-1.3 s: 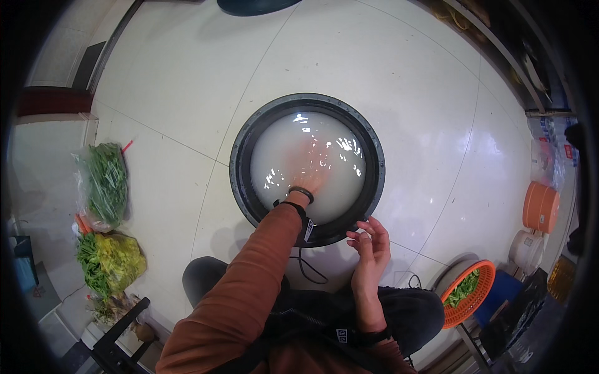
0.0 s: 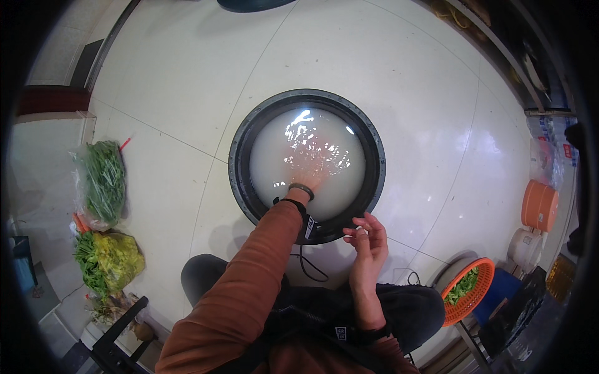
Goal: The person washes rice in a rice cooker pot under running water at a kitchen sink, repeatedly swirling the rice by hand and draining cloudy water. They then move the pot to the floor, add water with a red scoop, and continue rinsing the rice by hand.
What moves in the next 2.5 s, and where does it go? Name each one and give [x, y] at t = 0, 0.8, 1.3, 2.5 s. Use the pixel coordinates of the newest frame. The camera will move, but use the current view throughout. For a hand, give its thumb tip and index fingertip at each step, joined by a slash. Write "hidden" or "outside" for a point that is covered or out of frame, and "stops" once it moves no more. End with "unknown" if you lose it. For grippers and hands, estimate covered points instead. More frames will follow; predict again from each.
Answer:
left hand: [328, 166]/[325, 144] [328, 162]/[324, 140] [330, 167]/[326, 146] [294, 176]/[301, 163]

